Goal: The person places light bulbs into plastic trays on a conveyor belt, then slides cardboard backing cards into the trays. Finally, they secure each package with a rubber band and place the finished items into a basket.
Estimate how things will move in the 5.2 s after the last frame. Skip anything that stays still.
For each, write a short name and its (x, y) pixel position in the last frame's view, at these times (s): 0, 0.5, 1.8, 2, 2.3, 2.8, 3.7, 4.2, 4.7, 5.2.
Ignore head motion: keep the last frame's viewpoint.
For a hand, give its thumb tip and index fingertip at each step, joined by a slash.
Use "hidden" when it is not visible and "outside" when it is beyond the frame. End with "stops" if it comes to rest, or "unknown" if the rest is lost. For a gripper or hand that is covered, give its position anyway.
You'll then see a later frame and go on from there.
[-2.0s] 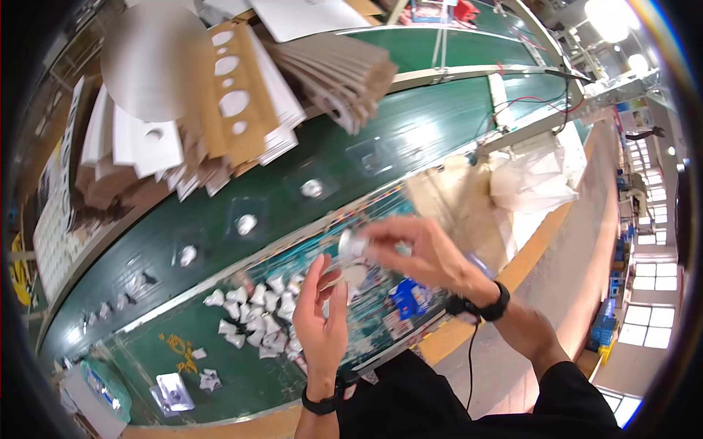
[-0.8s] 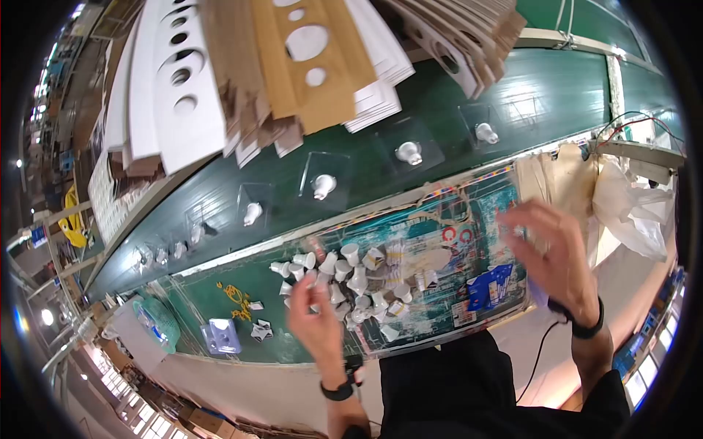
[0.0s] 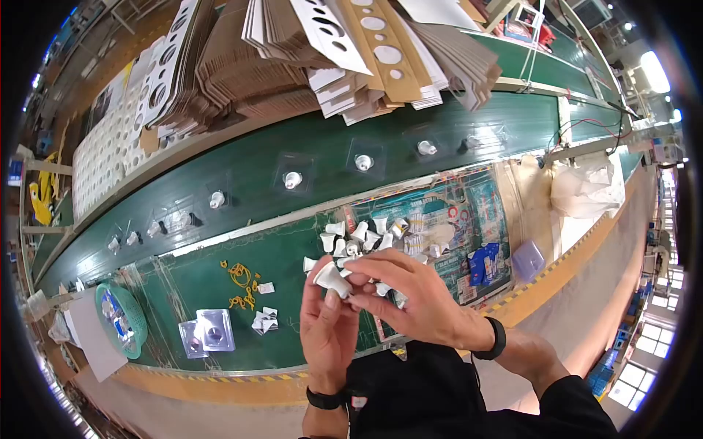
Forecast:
white light bulb: (333, 280) (446, 256) (514, 145) (504, 138) (500, 141) (503, 135) stops
stack of clear plastic trays: hidden hidden hidden hidden hidden hidden hidden (529, 273) (525, 255) (533, 268)
left hand: (328, 291)/(322, 253) (451, 252)/(441, 228) (523, 188)/(506, 177) (511, 206)/(496, 195) (502, 206)/(488, 197) (466, 260)/(449, 257) (198, 362)/(179, 350) (270, 393)/(269, 381) (387, 388)/(379, 374) (405, 382)/(396, 366)
right hand: (358, 302)/(352, 267) (482, 263)/(485, 229) (533, 147)/(532, 139) (518, 139)/(519, 133) (513, 140)/(514, 134) (559, 182)/(556, 175) (255, 412)/(252, 403) (506, 311)/(510, 305) (524, 268)/(535, 238) (538, 272)/(537, 247)

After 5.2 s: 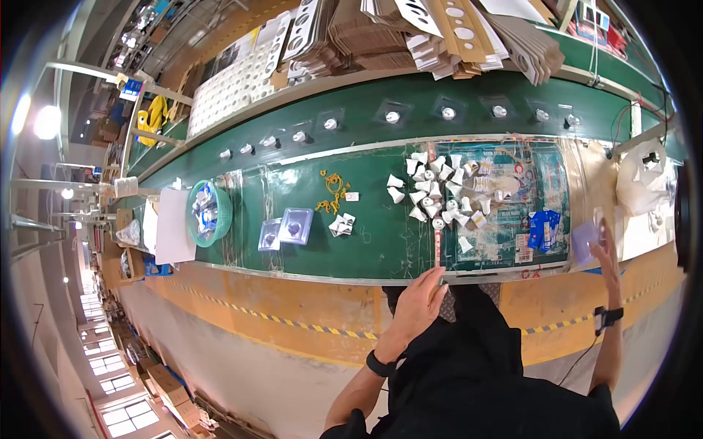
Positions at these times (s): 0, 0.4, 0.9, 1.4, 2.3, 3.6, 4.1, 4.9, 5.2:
stack of clear plastic trays: (587, 238) (377, 278) (203, 288) (196, 299) (196, 263) (166, 239) (209, 212) (379, 256) (384, 246)
single clear plastic tray: hidden hidden hidden hidden (202, 259) (190, 143) hidden hidden hidden
left hand: (442, 287)/(439, 271) (362, 280)/(386, 251) (194, 288)/(232, 254) (183, 296)/(223, 268) (205, 274)/(216, 243) (166, 241)/(177, 237) (199, 205)/(223, 203) (374, 259)/(378, 251) (376, 249)/(371, 234)
right hand: (590, 242)/(594, 222) (415, 283)/(389, 293) (224, 319)/(217, 300) (218, 329)/(210, 313) (209, 273)/(200, 267) (194, 146)/(190, 144) (210, 235)/(205, 224) (396, 262)/(399, 259) (534, 239)/(545, 239)

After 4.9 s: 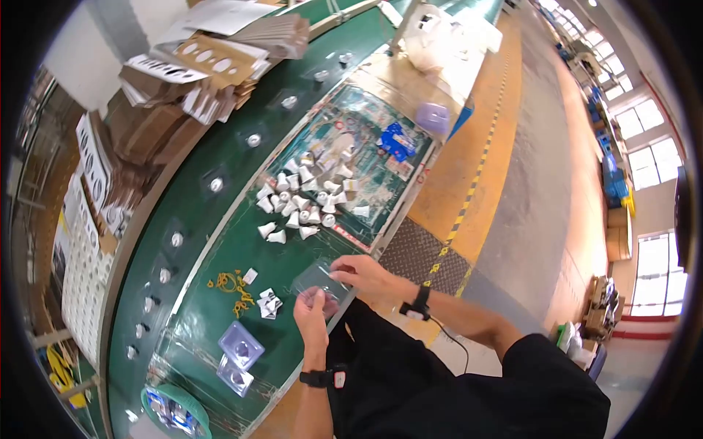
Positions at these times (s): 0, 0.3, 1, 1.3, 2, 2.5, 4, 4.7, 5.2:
stack of blue and white backing cards: (397, 143) (395, 141) (399, 143) (391, 141) (367, 174) (371, 145) (334, 120) (340, 142) (335, 138)
blue and white backing card: hidden hidden hidden hidden (361, 131) (359, 51) (341, 56) stops
blue and white backing card: hidden hidden hidden hidden hidden hidden (334, 75) (316, 76) (315, 74)
left hand: (320, 294)/(315, 288) (312, 289)/(295, 285) (412, 134)/(396, 137) (390, 136)/(386, 136) (360, 147)/(354, 139) (374, 124)/(358, 121) (326, 95)/(322, 99) (331, 120)/(323, 127) (327, 116)/(320, 122)
right hand: (338, 274)/(337, 271) (400, 151)/(406, 144) (405, 131)/(405, 129) (403, 132)/(400, 124) (375, 128)/(380, 126) (364, 44)/(369, 48) (335, 61)/(342, 68) (317, 63)/(324, 63) (323, 63)/(328, 63)

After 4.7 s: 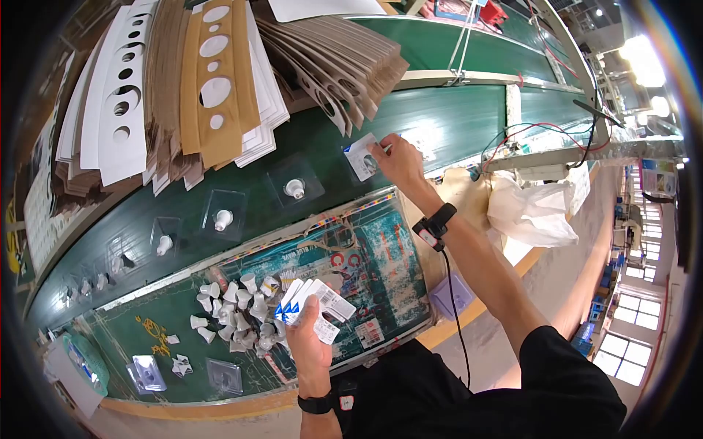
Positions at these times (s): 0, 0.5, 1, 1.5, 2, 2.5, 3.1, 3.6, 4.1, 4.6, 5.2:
stack of blue and white backing cards: (314, 307) (308, 307) (306, 315) (269, 325) (268, 331) (252, 331) (212, 347) (209, 349) (214, 362) (189, 385) (139, 363)
blue and white backing card: hidden hidden hidden (293, 286) (295, 183) stops
blue and white backing card: hidden hidden hidden hidden hidden hidden hidden hidden hidden (197, 353) (163, 239)
left hand: (311, 298)/(305, 282) (306, 300)/(301, 282) (305, 308)/(297, 291) (274, 315)/(273, 290) (267, 327)/(259, 308) (254, 326)/(249, 305) (203, 343)/(203, 323) (202, 344)/(202, 327) (208, 359)/(206, 340) (180, 383)/(182, 359) (132, 359)/(136, 346)
right hand: (373, 148)/(384, 149) (376, 164)/(385, 165) (364, 206)/(367, 198) (302, 268)/(307, 264) (301, 173)/(312, 175) (267, 275)/(271, 270) (227, 209)/(238, 217) (218, 254)/(207, 219) (231, 246)/(215, 226) (193, 352)/(206, 343) (160, 238)/(175, 243)

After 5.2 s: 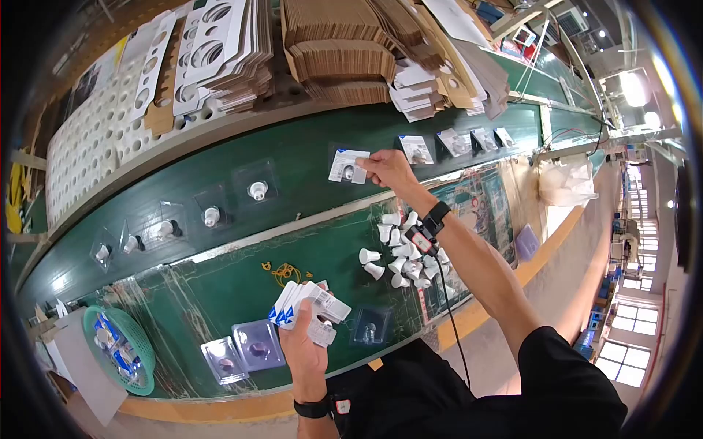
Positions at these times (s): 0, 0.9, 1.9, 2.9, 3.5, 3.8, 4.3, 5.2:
stack of blue and white backing cards: (310, 308) (267, 311) (221, 333) (156, 346) (149, 327) (149, 336) (148, 331) (140, 331)
blue and white backing card: hidden (276, 226) (253, 183) stops
blue and white backing card: hidden hidden (222, 333) (203, 210) (152, 226) (190, 212) (212, 209) (212, 209)
left hand: (304, 302)/(302, 287) (258, 302)/(259, 284) (216, 324)/(217, 303) (147, 337)/(154, 325) (142, 318)/(148, 306) (142, 329)/(149, 316) (144, 325)/(148, 311) (133, 327)/(140, 313)
right hand: (358, 160)/(364, 170) (291, 217)/(300, 221) (236, 334)/(246, 317) (212, 198)/(227, 198) (148, 287)/(165, 285) (201, 251)/(194, 211) (167, 286)/(169, 262) (168, 221)/(182, 218)

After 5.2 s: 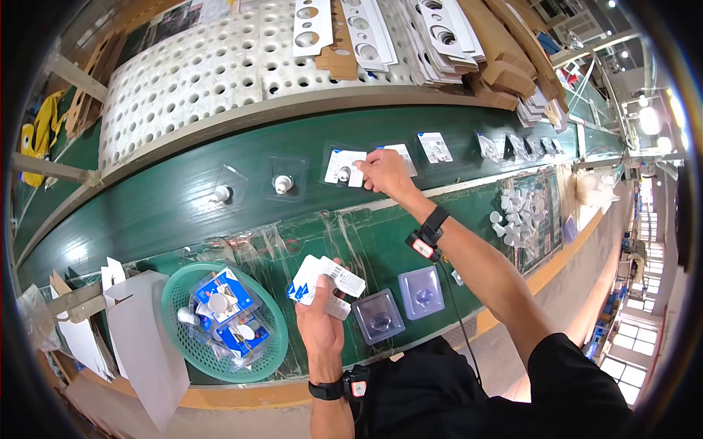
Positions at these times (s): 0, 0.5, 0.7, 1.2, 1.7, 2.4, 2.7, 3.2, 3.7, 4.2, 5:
stack of blue and white backing cards: (325, 283) (324, 283) (328, 306) (295, 340) (235, 330) (193, 319) (189, 325) (183, 331) (240, 341) (515, 329) hidden
blue and white backing card: hidden hidden (345, 287) (312, 185) (283, 178) stops
blue and white backing card: hidden hidden hidden hidden hidden (212, 295) (230, 178) (224, 187) stops
left hand: (322, 278)/(320, 262) (321, 278)/(314, 263) (330, 301)/(319, 279) (291, 339)/(285, 311) (228, 327)/(236, 304) (180, 310)/(193, 287) (175, 319)/(187, 298) (169, 327)/(181, 307) (227, 342)/(235, 307) (528, 321)/(524, 298) (512, 285)/(506, 281)
right hand: (356, 163)/(363, 165) (336, 241)/(338, 224) (351, 288)/(356, 275) (324, 182)/(331, 198) (293, 174)/(309, 171) (206, 298)/(222, 295) (230, 177)/(238, 189) (230, 190)/(243, 204) (266, 350)/(268, 328) (517, 330)/(507, 324) (564, 234)/(565, 232)

